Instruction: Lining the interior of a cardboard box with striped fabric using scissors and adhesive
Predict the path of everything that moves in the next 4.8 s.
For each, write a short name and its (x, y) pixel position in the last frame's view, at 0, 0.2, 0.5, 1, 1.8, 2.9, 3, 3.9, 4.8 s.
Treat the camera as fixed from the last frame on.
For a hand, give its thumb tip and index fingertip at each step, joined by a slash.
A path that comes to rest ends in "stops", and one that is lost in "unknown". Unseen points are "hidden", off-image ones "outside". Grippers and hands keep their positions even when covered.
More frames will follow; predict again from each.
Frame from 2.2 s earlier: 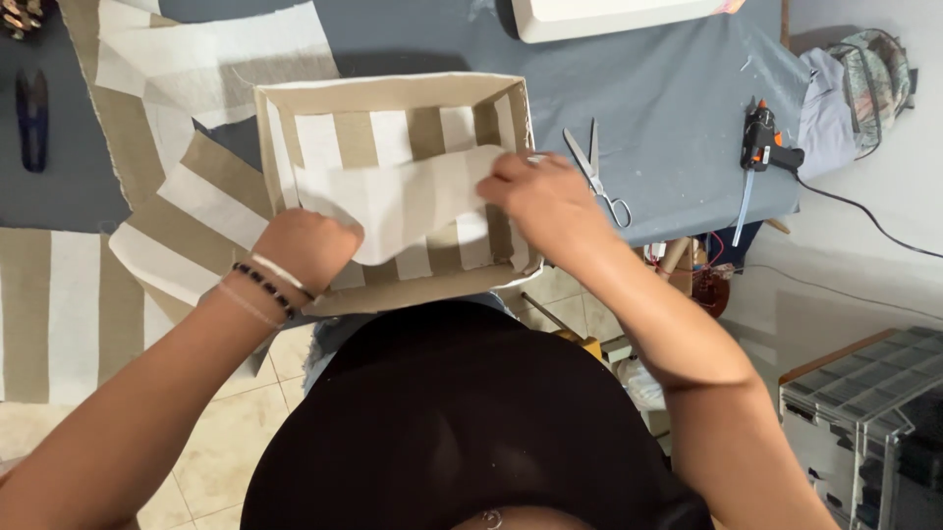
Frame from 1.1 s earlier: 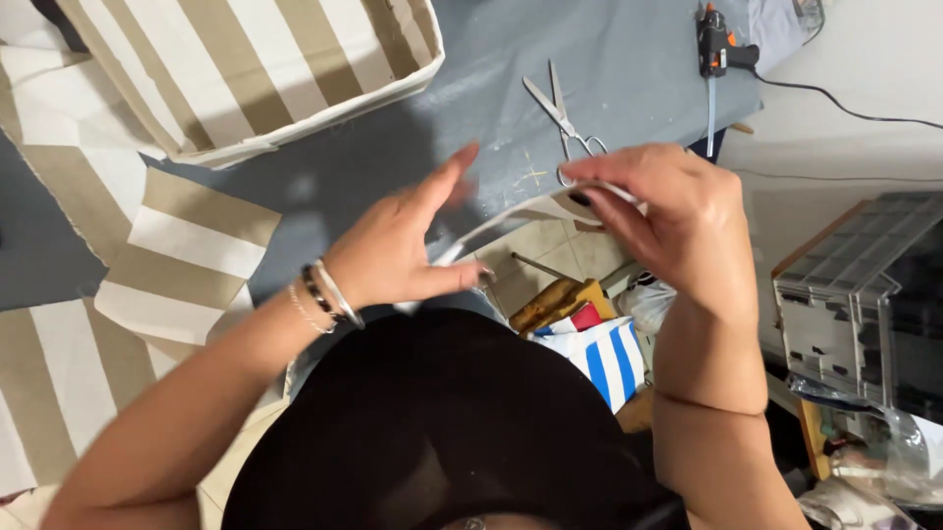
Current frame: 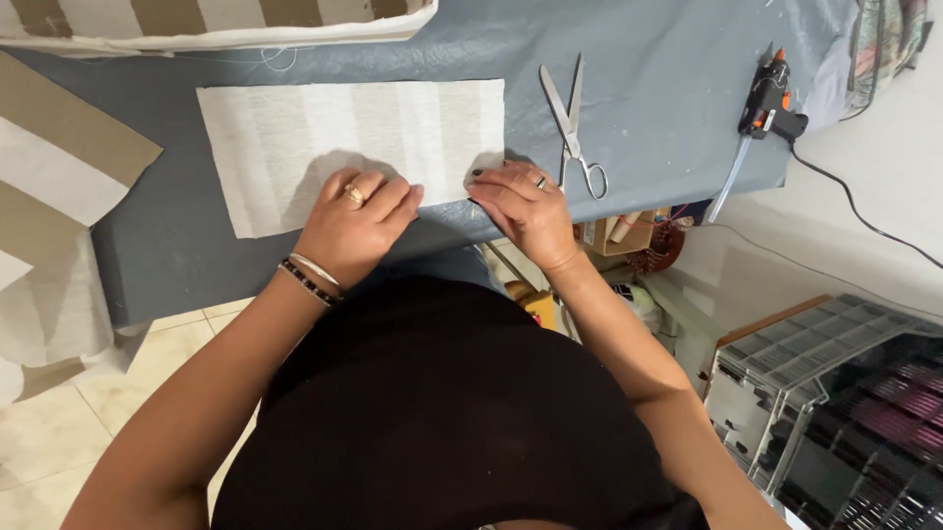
left hand: (411, 202)/(416, 191) (383, 215)/(393, 199) (356, 223)/(361, 199) (296, 222)/(297, 211) (413, 205)/(411, 203) (436, 190)/(426, 192) (434, 191)/(425, 192) (436, 193)/(426, 194) (455, 191)/(443, 195)
right hand: (475, 196)/(469, 192) (477, 199)/(471, 193) (438, 218)/(421, 208) (427, 202)/(417, 197) (433, 203)/(435, 195) (461, 199)/(468, 193) (462, 197)/(470, 192) (475, 197)/(484, 192) (474, 205)/(483, 191)

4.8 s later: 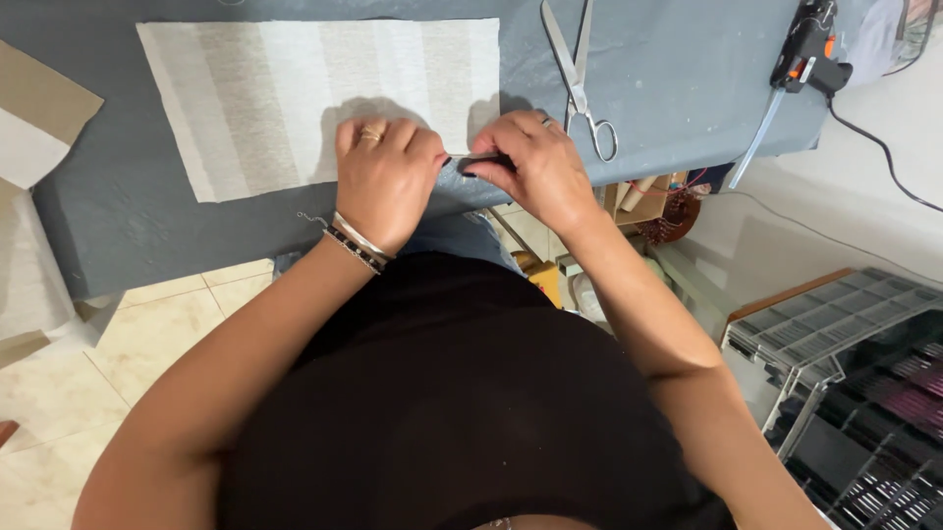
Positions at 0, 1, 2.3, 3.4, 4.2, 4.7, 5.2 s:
left hand: (441, 151)/(427, 156) (435, 153)/(425, 157) (431, 148)/(422, 158) (385, 166)/(375, 159) (374, 159)/(362, 160) (374, 156)/(360, 149) (328, 173)/(314, 162)
right hand: (463, 167)/(473, 151) (471, 153)/(481, 147) (460, 214)/(455, 162) (437, 161)/(432, 139) (421, 160)/(419, 142) (451, 158)/(444, 142) (377, 174)/(385, 152)

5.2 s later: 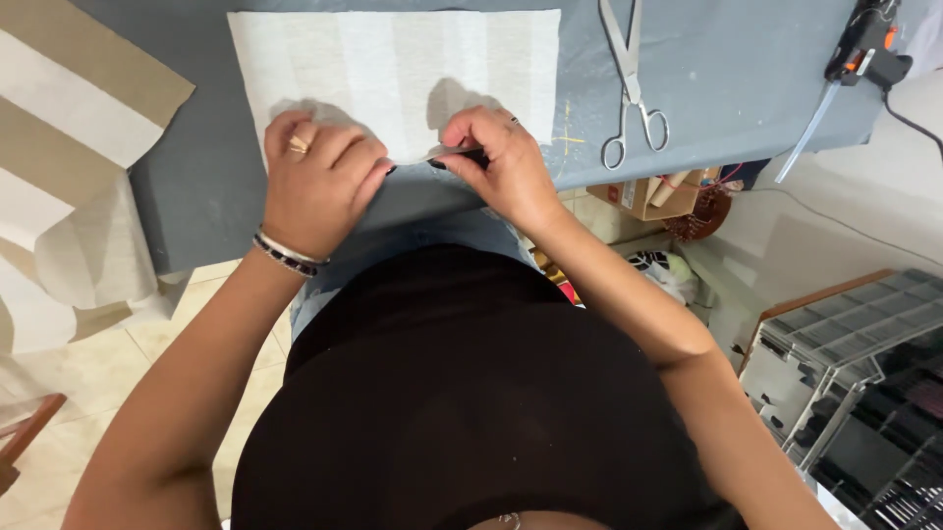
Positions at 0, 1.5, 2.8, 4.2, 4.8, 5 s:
left hand: (391, 161)/(379, 150) (397, 145)/(364, 144) (327, 159)/(293, 162) (266, 161)/(256, 177) (258, 157)/(247, 177) (261, 159)/(246, 176)
right hand: (438, 161)/(448, 141) (483, 151)/(483, 144) (361, 158)/(374, 160) (381, 147)/(313, 170) (375, 164)/(296, 168) (370, 162)/(290, 169)

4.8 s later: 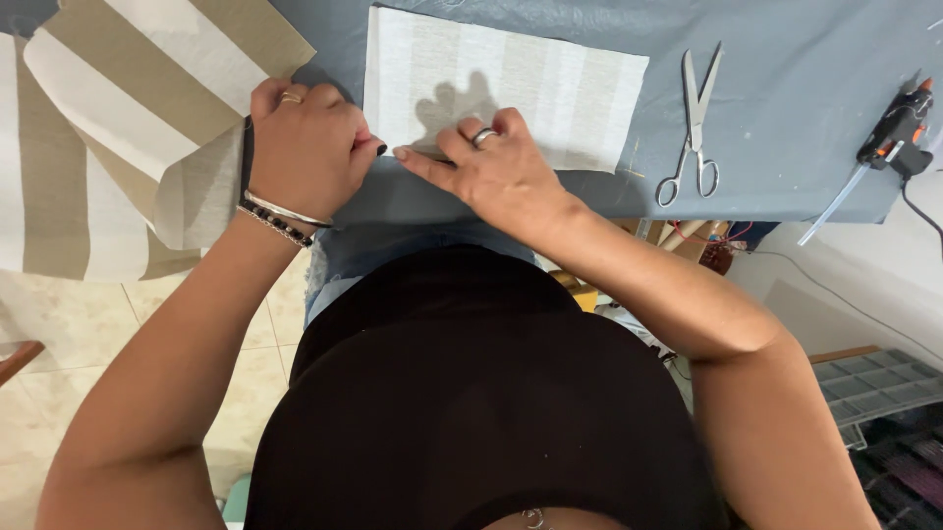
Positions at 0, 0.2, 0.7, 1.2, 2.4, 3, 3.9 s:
left hand: (363, 135)/(350, 151) (367, 137)/(351, 150) (388, 156)/(384, 155) (465, 234)/(458, 164) (514, 228)/(517, 162) stops
right hand: (469, 161)/(401, 151) (466, 158)/(395, 151) (493, 180)/(463, 164) (499, 175)/(485, 160) (533, 178)/(531, 167) (537, 222)/(556, 168) (599, 222)/(630, 174)

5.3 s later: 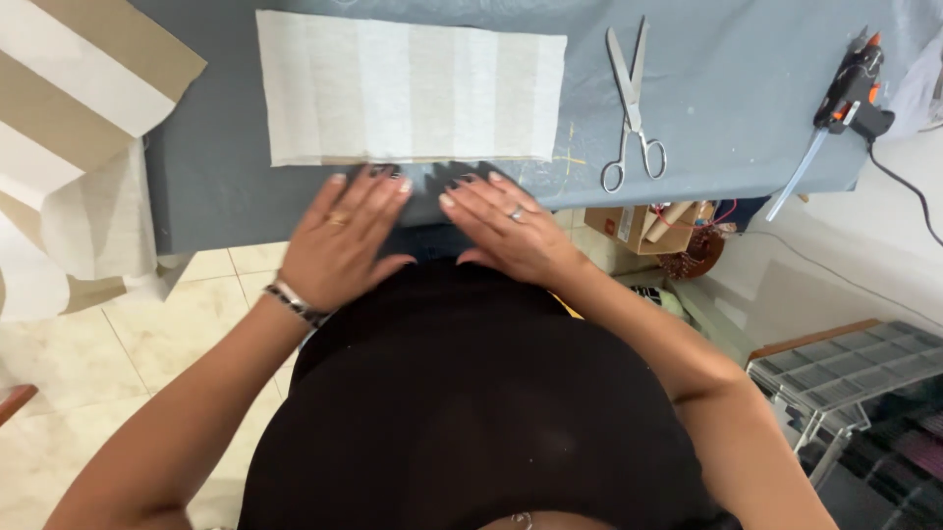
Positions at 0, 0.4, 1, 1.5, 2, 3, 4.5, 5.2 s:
rectangular striped fabric piece: (413, 93) (409, 87) (411, 83) (422, 85) (383, 97) outside hidden outside
left hand: (412, 253)/(405, 185) (422, 236)/(408, 165) (324, 216)/(295, 147) (298, 155)/(298, 143) (205, 91)/(212, 62) outside unknown
right hand: (450, 259)/(445, 201) (414, 257)/(415, 172) (455, 241)/(470, 165) (475, 183)/(478, 160) (539, 104)/(515, 82) outside unknown

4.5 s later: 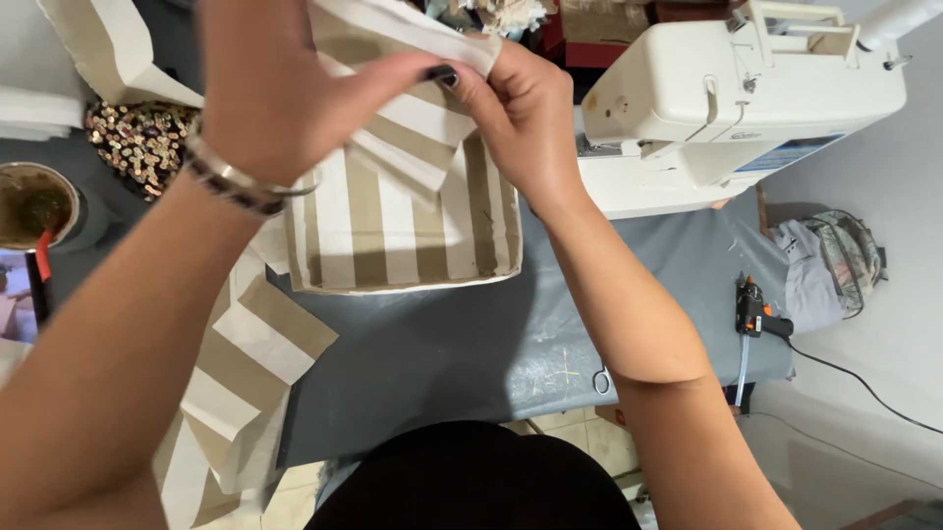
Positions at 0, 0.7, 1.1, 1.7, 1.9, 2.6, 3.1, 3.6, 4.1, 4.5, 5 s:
rectangular striped fabric piece: (405, 88) (443, 127) (421, 130) (407, 127) (404, 127) (395, 130) (390, 127) (397, 128) (411, 126) (401, 132) (401, 132)
right hand: (450, 71)/(450, 89) (508, 147)/(509, 142) (479, 145)/(491, 129) (492, 128)/(495, 123) (492, 120)/(490, 103) (470, 163)/(462, 162) (445, 167)/(421, 156) (464, 157)/(461, 156) (472, 169)/(473, 152) (492, 118)/(506, 72) (532, 184)/(516, 152)

